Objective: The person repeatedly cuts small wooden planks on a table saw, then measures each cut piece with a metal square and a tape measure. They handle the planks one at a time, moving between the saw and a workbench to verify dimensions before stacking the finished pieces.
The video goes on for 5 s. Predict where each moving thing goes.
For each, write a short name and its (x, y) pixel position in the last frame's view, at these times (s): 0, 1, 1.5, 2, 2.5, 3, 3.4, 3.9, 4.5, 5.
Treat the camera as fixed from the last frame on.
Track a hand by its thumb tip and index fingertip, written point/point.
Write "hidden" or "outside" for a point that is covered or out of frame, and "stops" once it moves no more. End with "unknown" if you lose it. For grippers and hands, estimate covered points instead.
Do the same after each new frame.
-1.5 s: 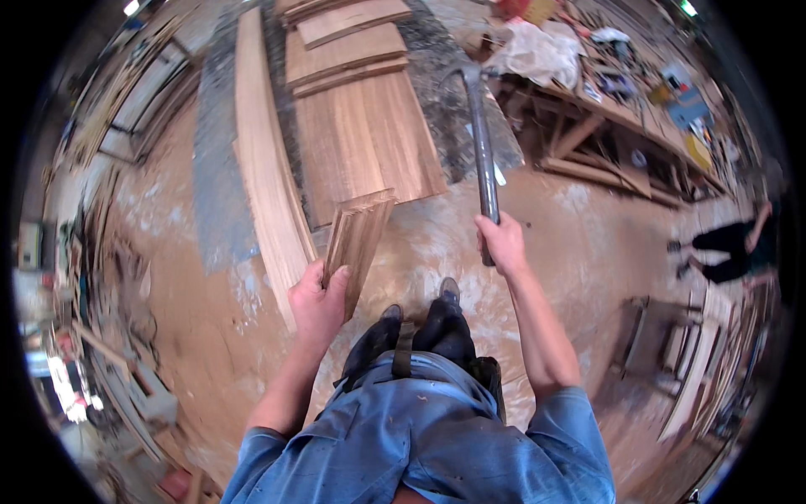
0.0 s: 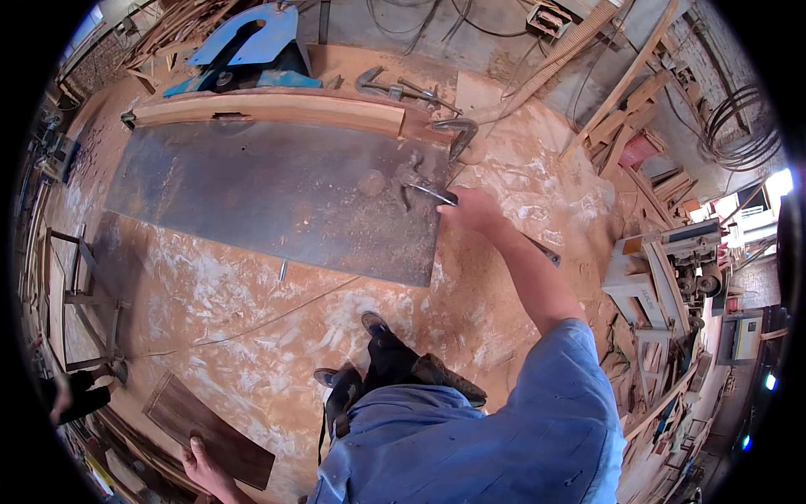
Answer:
short wooden plank: (212, 431) (233, 403) (245, 416) (254, 424) (295, 452) outside outside outside (193, 396) (219, 216)
claw hammer: (472, 212) (476, 201) (485, 187) (465, 177) (363, 300) outside outside outside hidden hidden
left hand: (192, 440)/(194, 434) (217, 404)/(217, 402) (232, 418)/(234, 420) (241, 425)/(246, 430) (288, 455)/(287, 449) outside outside outside (239, 434)/(188, 433) (231, 261)/(205, 237)
right hand: (442, 210)/(455, 201) (460, 218)/(470, 203) (460, 198)/(472, 187) (459, 188)/(472, 180) (338, 258)/(319, 236) (258, 473)/(259, 466) outside outside (203, 401)/(210, 402) (263, 232)/(270, 227)

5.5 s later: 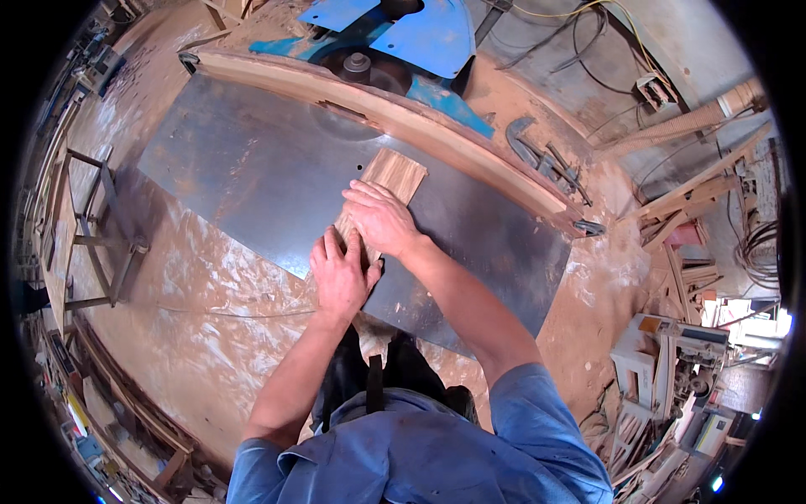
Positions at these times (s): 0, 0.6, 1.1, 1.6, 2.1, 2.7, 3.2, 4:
short wooden plank: (377, 210) (373, 190) (352, 180) (336, 176) (324, 171) (310, 165) (297, 163) (227, 361)
left hand: (376, 264)/(354, 231) (373, 248)/(351, 214) (347, 237)/(327, 204) (335, 231)/(315, 198) (323, 223)/(305, 191) (309, 214)/(291, 183) (298, 209)/(280, 179) (270, 402)/(223, 404)
right hand: (353, 215)/(352, 207) (348, 192)/(347, 190) (323, 182)/(322, 179) (311, 177)/(310, 173) (297, 169)/(300, 170) (285, 164)/(287, 164) (272, 160)/(276, 161) (237, 373)/(239, 372)

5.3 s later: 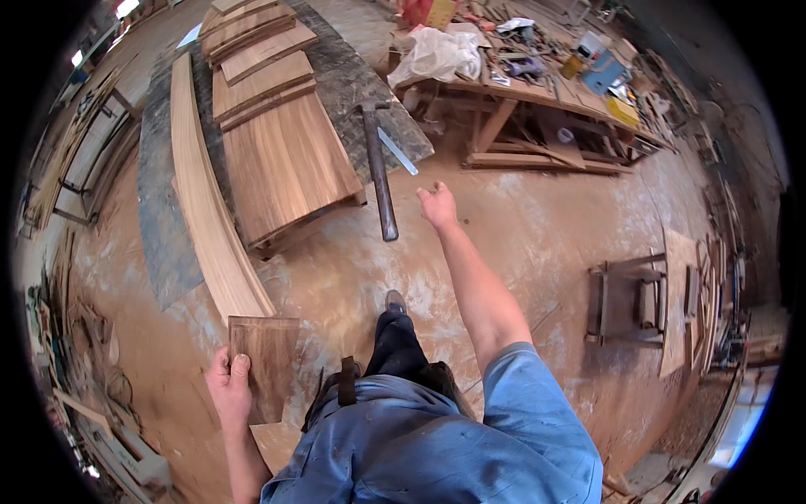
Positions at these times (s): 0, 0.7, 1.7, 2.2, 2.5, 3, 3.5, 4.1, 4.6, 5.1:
short wooden plank: (262, 368) (298, 243) (259, 246) (252, 251) (254, 247) (256, 239) (257, 235) (259, 230) (245, 223) (336, 218)
steel ruler: (397, 151) (409, 123) (346, 160) (346, 164) (347, 162) (353, 161) (354, 159) (357, 157) (389, 143) (385, 133)
left hand: (243, 356)/(244, 346) (282, 229)/(275, 229) (273, 225)/(267, 220) (269, 226)/(264, 224) (273, 223)/(266, 216) (275, 217)/(268, 208) (277, 214)/(270, 204) (272, 212)/(265, 203) (201, 221)/(205, 217) (283, 205)/(288, 200)
right hand: (421, 190)/(435, 183) (449, 131)/(441, 133) (371, 120)/(374, 131) (372, 125)/(375, 134) (377, 124)/(378, 134) (382, 126)/(383, 134) (385, 126)/(385, 133) (396, 123)/(394, 130) (417, 158)/(413, 165) (396, 268)/(392, 256)

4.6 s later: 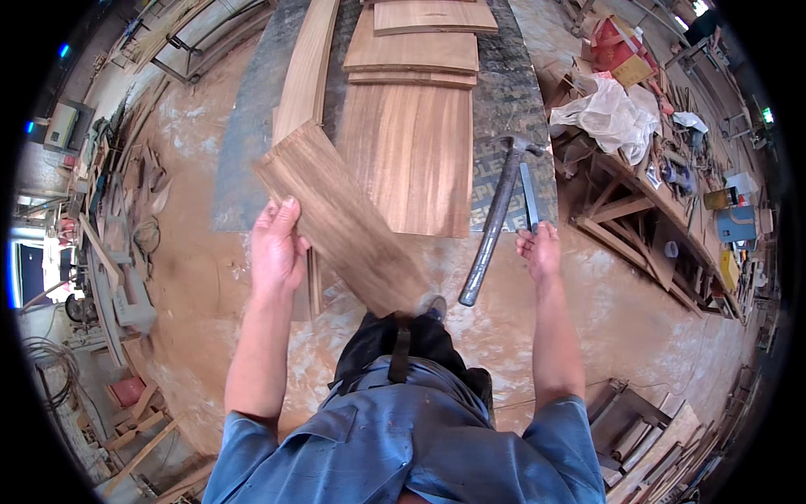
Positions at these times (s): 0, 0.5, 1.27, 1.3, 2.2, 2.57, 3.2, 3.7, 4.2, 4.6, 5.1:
short wooden plank: (340, 223) (436, 264) outside outside outside outside outside outside outside outside outside
left hand: (292, 200)/(298, 192) (390, 220)/(399, 213) (352, 478)/outside (348, 485)/outside outside outside outside outside outside outside outside
right hand: (545, 224)/(537, 226) (460, 344)/(465, 324) outside outside outside outside outside outside unknown

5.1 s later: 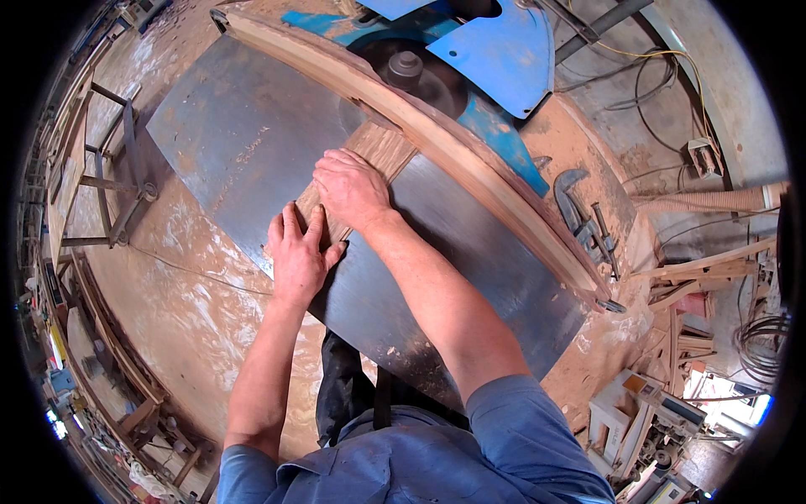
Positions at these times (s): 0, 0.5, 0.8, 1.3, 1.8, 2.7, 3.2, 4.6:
short wooden plank: (349, 188) (341, 181) (337, 176) (332, 173) (329, 170) (236, 193) (206, 382) outside
left hand: (338, 247)/(317, 208) (328, 242)/(311, 202) (323, 238)/(307, 199) (319, 233)/(302, 194) (316, 229)/(299, 190) (245, 250)/(220, 215) (246, 423)/(207, 414) outside
right hand: (322, 180)/(319, 172) (313, 174)/(313, 170) (309, 170)/(310, 171) (303, 166)/(305, 166) (302, 164)/(300, 159) (265, 200)/(267, 169) (223, 341)/(214, 324) outside

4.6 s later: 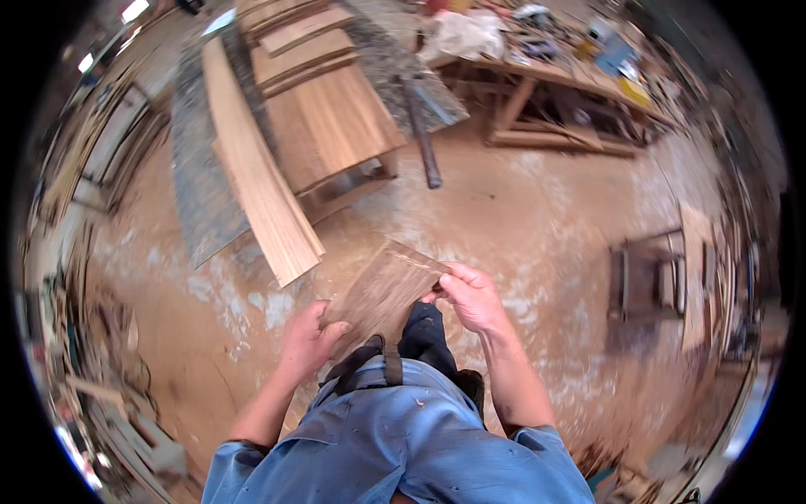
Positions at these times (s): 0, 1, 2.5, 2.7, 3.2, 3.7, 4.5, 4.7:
short wooden plank: (380, 297) (349, 222) (354, 212) (356, 211) (356, 206) (323, 232) (333, 203) (375, 155)
steel ruler: (435, 106) (431, 113) (380, 100) (382, 100) (386, 101) (428, 89) (430, 118) (430, 118)
left hand: (349, 329)/(337, 314) (344, 255)/(335, 248) (346, 239)/(325, 243) (346, 237)/(326, 243) (348, 231)/(328, 234) (323, 251)/(310, 250) (322, 206)/(329, 205) (363, 157)/(363, 159)
right hand: (441, 275)/(428, 273) (447, 136)/(452, 140) (379, 69)/(382, 77) (381, 71)/(384, 80) (389, 72)/(389, 81) (453, 95)/(447, 98) (476, 171)/(473, 177) (504, 213)/(499, 221)

